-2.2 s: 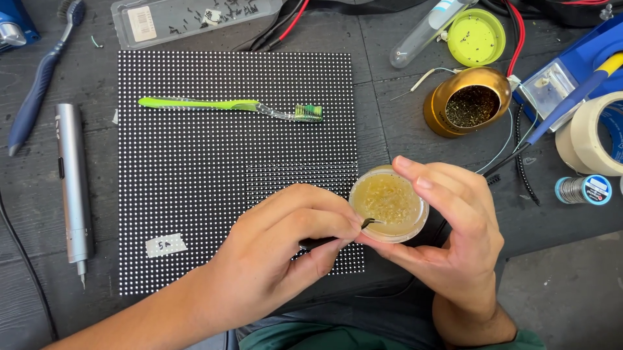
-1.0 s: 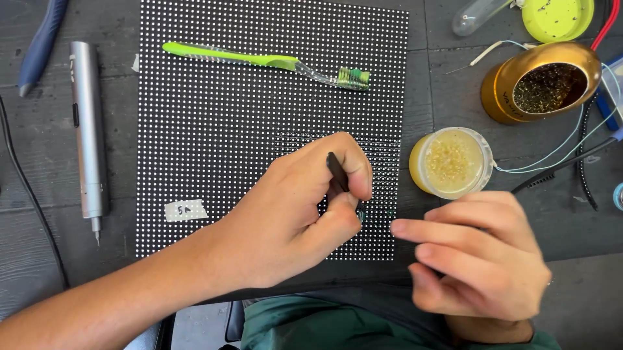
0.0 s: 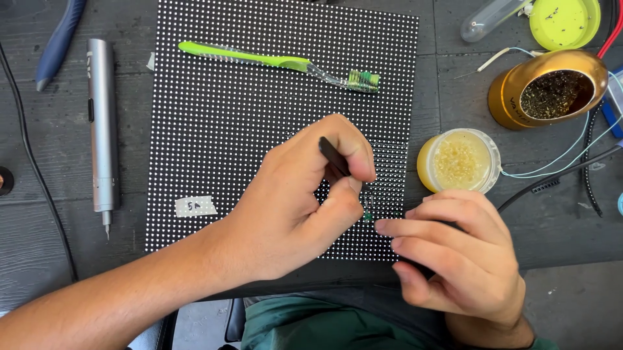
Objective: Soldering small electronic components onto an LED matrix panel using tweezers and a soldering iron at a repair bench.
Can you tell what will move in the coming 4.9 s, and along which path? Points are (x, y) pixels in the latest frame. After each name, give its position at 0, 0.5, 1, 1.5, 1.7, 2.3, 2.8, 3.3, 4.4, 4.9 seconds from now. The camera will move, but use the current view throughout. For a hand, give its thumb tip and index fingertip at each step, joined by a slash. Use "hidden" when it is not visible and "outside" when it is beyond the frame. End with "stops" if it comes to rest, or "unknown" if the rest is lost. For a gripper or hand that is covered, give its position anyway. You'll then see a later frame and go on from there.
black tweezers: (339, 162) (331, 143) (283, 98) (290, 86) (292, 105) stops
blue and yellow soldering iron: outside outside outside outside outside outside outside outside (267, 308) (289, 294)
light blue spool of solder wire: (620, 204) (620, 204) (620, 204) (620, 204) (620, 204) (620, 204) (620, 204) outside (430, 268) (415, 284)
left hand: (348, 182)/(363, 179) (384, 157)/(373, 142) (313, 128)/(297, 120) (334, 181)/(306, 165) outside outside outside outside (233, 317)/(240, 293) (252, 311)/(263, 287)
right hand: (400, 266)/(399, 242) (548, 250)/(608, 266) outside outside outside outside outside outside (425, 293)/(479, 291) (434, 311)/(457, 293)

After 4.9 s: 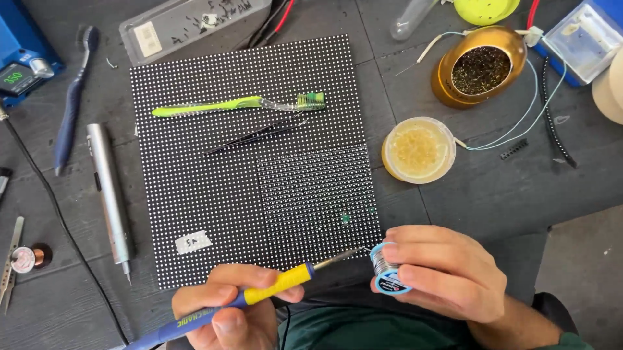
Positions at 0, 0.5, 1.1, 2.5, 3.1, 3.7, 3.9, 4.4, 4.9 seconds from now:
blue and yellow soldering iron: (245, 297) (250, 297) (251, 298) (253, 298) (252, 302) outside outside (263, 337) (279, 313)
light blue spool of solder wire: (390, 269) (392, 269) (392, 270) (391, 269) (407, 271) (533, 184) (534, 179) stops
left hand: (220, 317)/(230, 295) (223, 316)/(232, 294) (224, 316)/(232, 295) (226, 318)/(236, 295) (228, 321)/(235, 299) outside outside outside (295, 310)/(295, 317)
right hand: (393, 290)/(404, 269) (398, 287)/(408, 271) (399, 288)/(408, 271) (401, 288)/(412, 272) (396, 291)/(426, 266) (532, 211)/(554, 195) (520, 260)/(552, 249) (341, 283)/(324, 247) (307, 272)/(297, 247)

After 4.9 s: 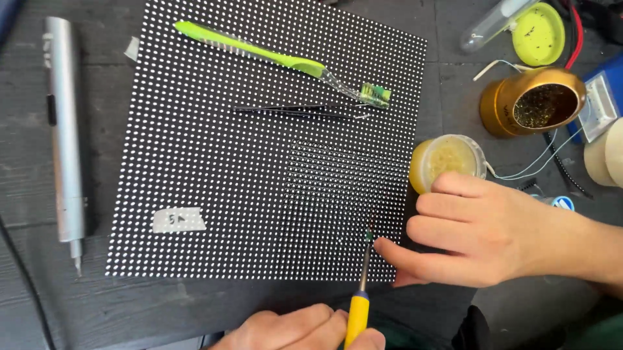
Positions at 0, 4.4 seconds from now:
right hand: (381, 272)/(383, 240) (375, 257)/(372, 225)

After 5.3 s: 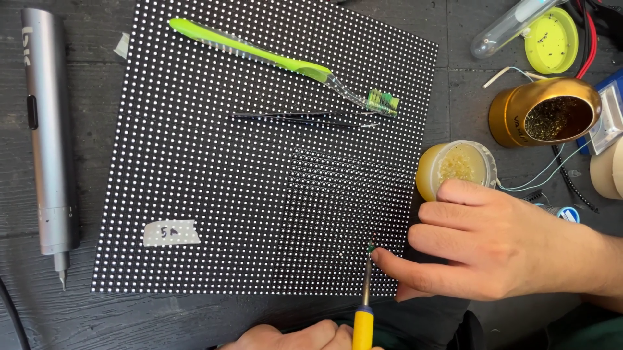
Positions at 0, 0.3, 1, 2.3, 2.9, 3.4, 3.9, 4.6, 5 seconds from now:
right hand: (385, 287)/(380, 250) (393, 319)/(387, 243) (397, 317)/(382, 244) stops

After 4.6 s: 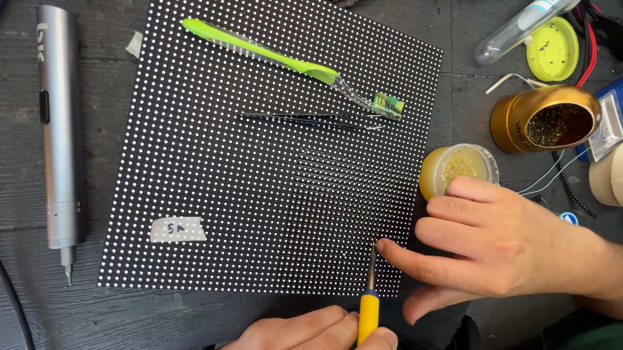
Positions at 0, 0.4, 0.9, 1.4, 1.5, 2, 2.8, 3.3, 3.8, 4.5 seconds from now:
blue and yellow soldering iron: (368, 321) (370, 320) (357, 322) outside outside outside outside outside (350, 347) (351, 344)
light blue spool of solder wire: (567, 219) (567, 219) (567, 219) (567, 219) (567, 219) (567, 219) (568, 222) (488, 285) (474, 293) (486, 297)
left hand: (373, 339)/(386, 333) (373, 340)/(387, 332) outside/(384, 334) outside outside outside outside outside outside/(344, 328) outside/(341, 331)
right hand: (398, 312)/(388, 242) (399, 311)/(388, 241) (447, 312)/(460, 248) outside outside outside (595, 252)/(620, 237) (499, 319)/(544, 315) (496, 322)/(524, 312) (509, 323)/(522, 314)

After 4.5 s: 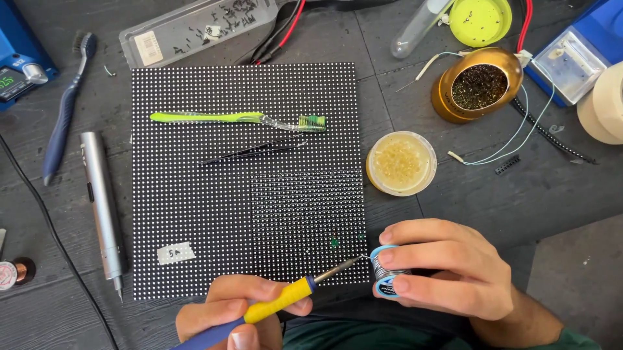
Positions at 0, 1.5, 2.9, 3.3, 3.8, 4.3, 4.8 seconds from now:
blue and yellow soldering iron: (248, 315) (251, 316) (257, 323) (297, 323) (290, 317) (294, 308) (300, 307)
light blue spool of solder wire: (389, 271) (390, 270) (409, 271) (444, 213) (408, 205) hidden hidden
left hand: (238, 327)/(235, 306) (242, 327)/(239, 310) (246, 348)/(243, 324) outside/(299, 323) (291, 331)/(297, 317) (301, 319)/(297, 312) (306, 317)/(304, 308)
right hand: (399, 289)/(402, 279) (397, 291)/(402, 276) (400, 293)/(417, 263) (441, 218)/(451, 201) (334, 290)/(333, 267) (319, 275)/(316, 257) (313, 272)/(312, 252)

